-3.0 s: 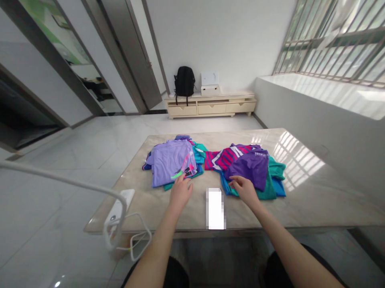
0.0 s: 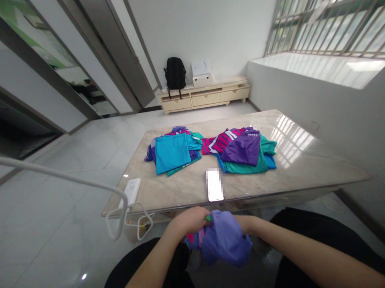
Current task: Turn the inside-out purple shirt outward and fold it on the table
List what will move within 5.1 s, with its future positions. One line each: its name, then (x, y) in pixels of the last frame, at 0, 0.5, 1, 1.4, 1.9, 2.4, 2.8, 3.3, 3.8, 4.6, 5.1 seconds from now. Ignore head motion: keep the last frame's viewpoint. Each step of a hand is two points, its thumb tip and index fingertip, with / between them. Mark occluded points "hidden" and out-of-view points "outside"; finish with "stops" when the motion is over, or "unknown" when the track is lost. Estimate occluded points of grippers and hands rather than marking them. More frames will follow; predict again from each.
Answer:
light purple T-shirt with colorful print: hidden (208, 241) (225, 242) (211, 239) (221, 240) (215, 237) (218, 239) (217, 237) (221, 246) (222, 243) (243, 276)

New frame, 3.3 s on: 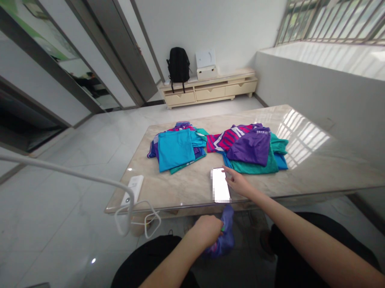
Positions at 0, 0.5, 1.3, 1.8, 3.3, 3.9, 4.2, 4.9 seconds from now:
light purple T-shirt with colorful print: (223, 240) (227, 251) (229, 248) (252, 286) outside outside outside outside
left hand: (222, 236)/(219, 232) (230, 241)/(225, 240) (230, 242)/(227, 242) outside/(249, 275) outside outside outside unknown
right hand: (227, 179)/(223, 167) (227, 217)/(219, 220) (228, 209)/(220, 205) (269, 283)/(250, 275) outside/(233, 261) (265, 244)/(252, 236) (262, 253)/(251, 252) outside/(261, 260)

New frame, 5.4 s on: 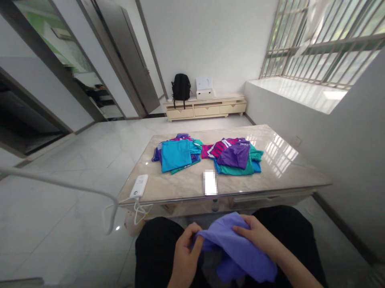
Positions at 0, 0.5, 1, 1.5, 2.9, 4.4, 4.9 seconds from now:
light purple T-shirt with colorful print: (235, 246) (212, 244) (222, 239) (256, 241) (232, 227) (262, 42) (251, 164)
left hand: (204, 233)/(203, 241) (219, 244)/(220, 247) (209, 244)/(207, 252) (210, 242)/(209, 245) (200, 224)/(205, 223) (162, 45)/(165, 22) (215, 191)/(220, 188)
right hand: (232, 227)/(228, 220) (224, 252)/(212, 228) (258, 214)/(245, 201) (286, 224)/(276, 218) (264, 216)/(251, 215) unknown

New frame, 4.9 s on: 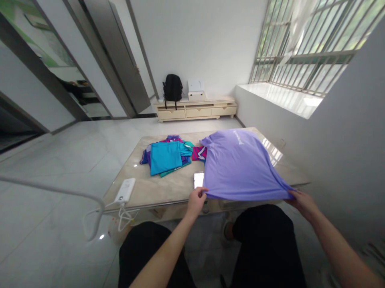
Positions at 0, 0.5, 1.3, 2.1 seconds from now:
light purple T-shirt with colorful print: (239, 166) (237, 176) (227, 167) (229, 165)
left hand: (204, 194)/(209, 190) (209, 211)/(212, 207) (219, 207)/(216, 198) (227, 202)/(232, 199)

